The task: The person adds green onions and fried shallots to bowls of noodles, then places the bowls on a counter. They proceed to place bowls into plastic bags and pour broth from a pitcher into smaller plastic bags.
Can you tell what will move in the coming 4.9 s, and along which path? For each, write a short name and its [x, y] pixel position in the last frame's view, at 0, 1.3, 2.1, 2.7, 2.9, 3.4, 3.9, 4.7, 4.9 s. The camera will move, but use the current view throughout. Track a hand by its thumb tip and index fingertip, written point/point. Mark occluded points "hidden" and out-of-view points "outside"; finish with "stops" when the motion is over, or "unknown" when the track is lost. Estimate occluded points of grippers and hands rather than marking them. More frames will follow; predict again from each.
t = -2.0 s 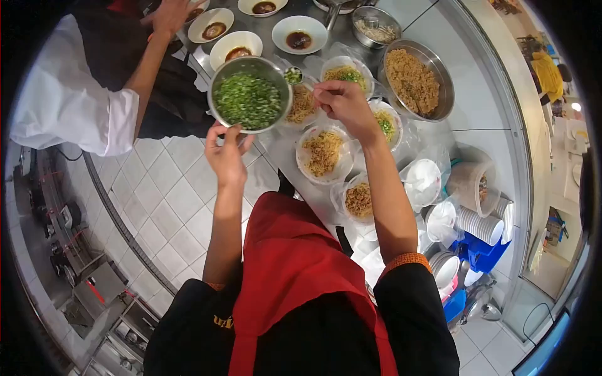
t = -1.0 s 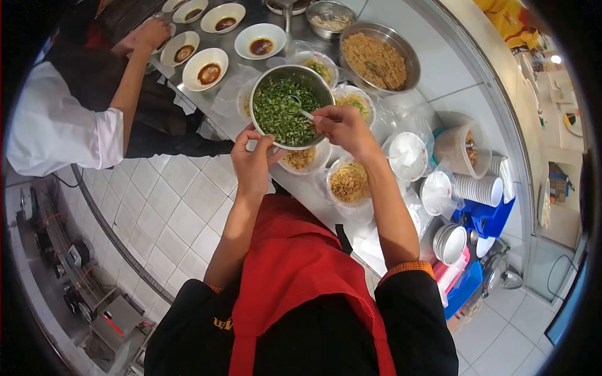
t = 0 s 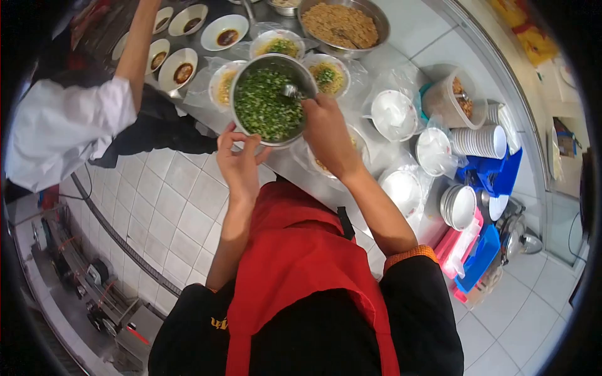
steel bowl of chopped green onions: [275, 100] [259, 97] [422, 54] [409, 64] stops
small metal spoon: [295, 93] [286, 102] [427, 71] [413, 81] stops
left hand: [253, 134]/[248, 139] [233, 129]/[227, 133] [394, 58]/[388, 50] [395, 95]/[395, 84] [395, 93]/[394, 81] [394, 94]/[394, 83] [402, 84]/[401, 75] [387, 90]/[383, 86] [390, 100]/[383, 98]
right hand: [310, 114]/[309, 107] [304, 113]/[302, 105] [436, 81]/[439, 94] [421, 87]/[421, 97] [418, 85]/[419, 94] [417, 85]/[420, 93] [422, 77]/[430, 84] [437, 71]/[433, 81] [438, 79]/[439, 83]

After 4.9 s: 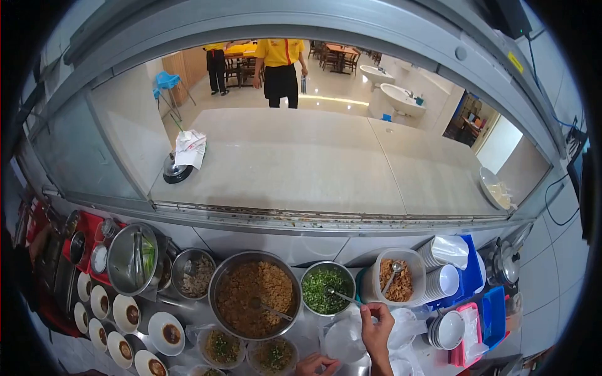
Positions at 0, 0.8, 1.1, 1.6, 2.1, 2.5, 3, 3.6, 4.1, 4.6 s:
left hand: [337, 362]/[330, 362] [333, 366]/[325, 369] [334, 367]/[325, 372] [335, 368]/[323, 375] [339, 373]/outside [339, 370]/outside [340, 373]/outside [339, 372]/outside [339, 372]/outside outside
right hand: [365, 307]/[367, 309] [361, 315]/[365, 312] [358, 318]/[363, 314] [356, 317]/[358, 315] [374, 87]/[376, 78] [372, 187]/[370, 158] [370, 280]/[395, 281] [542, 228]/[536, 241] [477, 271]/[494, 279] [421, 295]/[429, 296]

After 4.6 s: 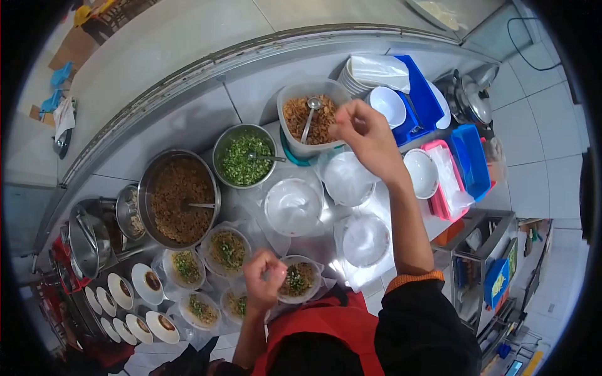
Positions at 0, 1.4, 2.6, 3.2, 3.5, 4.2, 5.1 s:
plastic tub of fried shallots: [312, 116] [317, 109] [194, 330] [183, 357] [177, 354] [153, 349] [171, 367]
small round metal ladle spoon: [310, 116] [310, 114] [187, 298] [205, 248] [167, 329] [138, 324] [156, 344]
left hand: [284, 268]/[277, 274] [300, 126]/[290, 126] [201, 351]/[191, 342] [198, 373]/[191, 373] [197, 360]/[192, 362] [169, 356]/[166, 357] [192, 373]/[187, 375]
right hand: [334, 128]/[349, 129] [314, 110]/[310, 116] [208, 304]/[211, 298] [227, 252]/[218, 253] [179, 328]/[175, 327] [146, 324]/[146, 323] [171, 347]/[167, 345]

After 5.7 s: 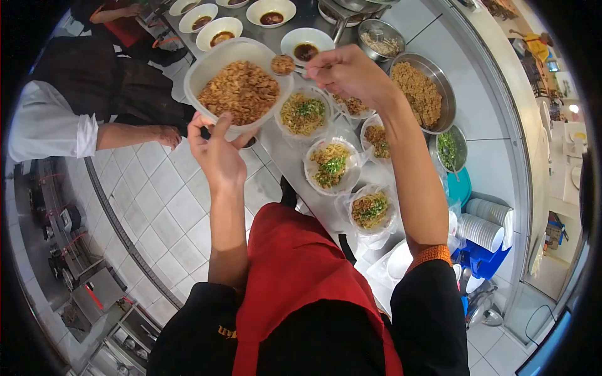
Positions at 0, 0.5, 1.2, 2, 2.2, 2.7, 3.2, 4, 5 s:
plastic tub of fried shallots: [239, 87] [245, 121] [314, 189] [253, 206] [272, 209] [314, 225] [320, 227] [451, 227] [477, 200]
small round metal ladle spoon: [293, 67] [291, 99] [317, 189] [349, 165] [320, 205] [308, 229] [377, 232] [469, 267] hidden
left hand: [229, 114]/[216, 115] [235, 157]/[219, 153] [302, 231]/[291, 226] [246, 251]/[232, 246] [268, 250]/[255, 247] [302, 264]/[293, 257] [307, 264]/[298, 257] [433, 256]/[438, 244] [492, 188]/[486, 182]
right hand: [317, 78]/[309, 77] [320, 123]/[312, 116] [326, 191]/[323, 191] [358, 171]/[357, 168] [342, 219]/[336, 213] [315, 230]/[311, 225] [388, 241]/[382, 237] [477, 271]/[486, 267] [429, 311]/[433, 304]

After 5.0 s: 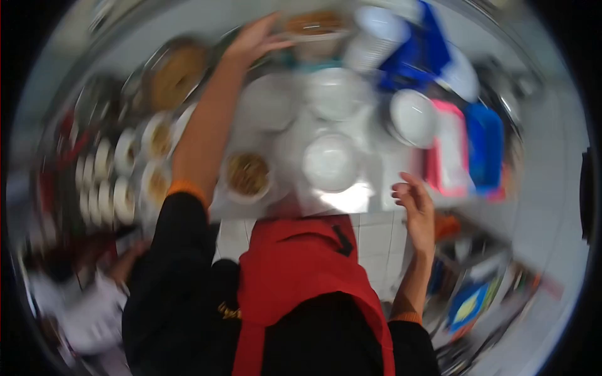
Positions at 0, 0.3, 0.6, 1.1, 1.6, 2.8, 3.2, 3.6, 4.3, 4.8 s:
metal tongs: hidden hidden hidden hidden hidden hidden hidden [460, 158] [478, 157] [527, 167]
left hand: [280, 15]/[285, 17] [103, 142]/[108, 133] [172, 202]/[165, 200] [188, 171]/[183, 173] [185, 165]/[186, 165] [164, 191]/[158, 185] [229, 146]/[223, 134] [418, 158]/[416, 147] [453, 165]/[451, 159] [460, 170]/[457, 165]
right hand: [401, 190]/[401, 175] [294, 165]/[290, 150] [203, 170]/[188, 168] [201, 187]/[204, 176] [213, 196]/[217, 192] [241, 178]/[235, 166] [452, 169]/[460, 161] [477, 157]/[475, 161] [479, 166]/[476, 166] [525, 179]/[524, 178]

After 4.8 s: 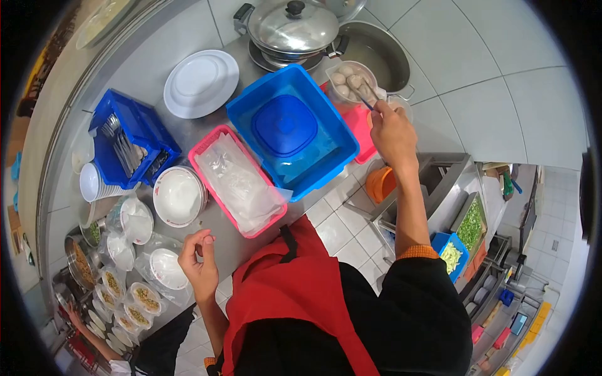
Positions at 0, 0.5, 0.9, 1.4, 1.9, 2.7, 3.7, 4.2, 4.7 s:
metal tongs: [367, 95] [369, 102] [351, 87] [374, 84] [139, 297] [369, 98] [113, 284] [123, 316] [361, 96]
pale meatball: hidden hidden hidden hidden [134, 292] hidden [145, 300] [145, 300] hidden
left hand: [207, 238]/[206, 231] [210, 283]/[208, 275] [194, 287]/[193, 279] [204, 299]/[203, 295] [165, 303]/[153, 304] [192, 314]/[192, 313] [240, 315]/[244, 315] [255, 320]/[260, 321] [215, 290]/[216, 287]
right hand: [378, 114]/[379, 111] [386, 118]/[388, 116] [368, 91]/[368, 89] [391, 93]/[390, 94] [149, 291]/[147, 289] [379, 113]/[385, 111] [125, 282]/[119, 280] [132, 312]/[131, 310] [371, 114]/[375, 112]

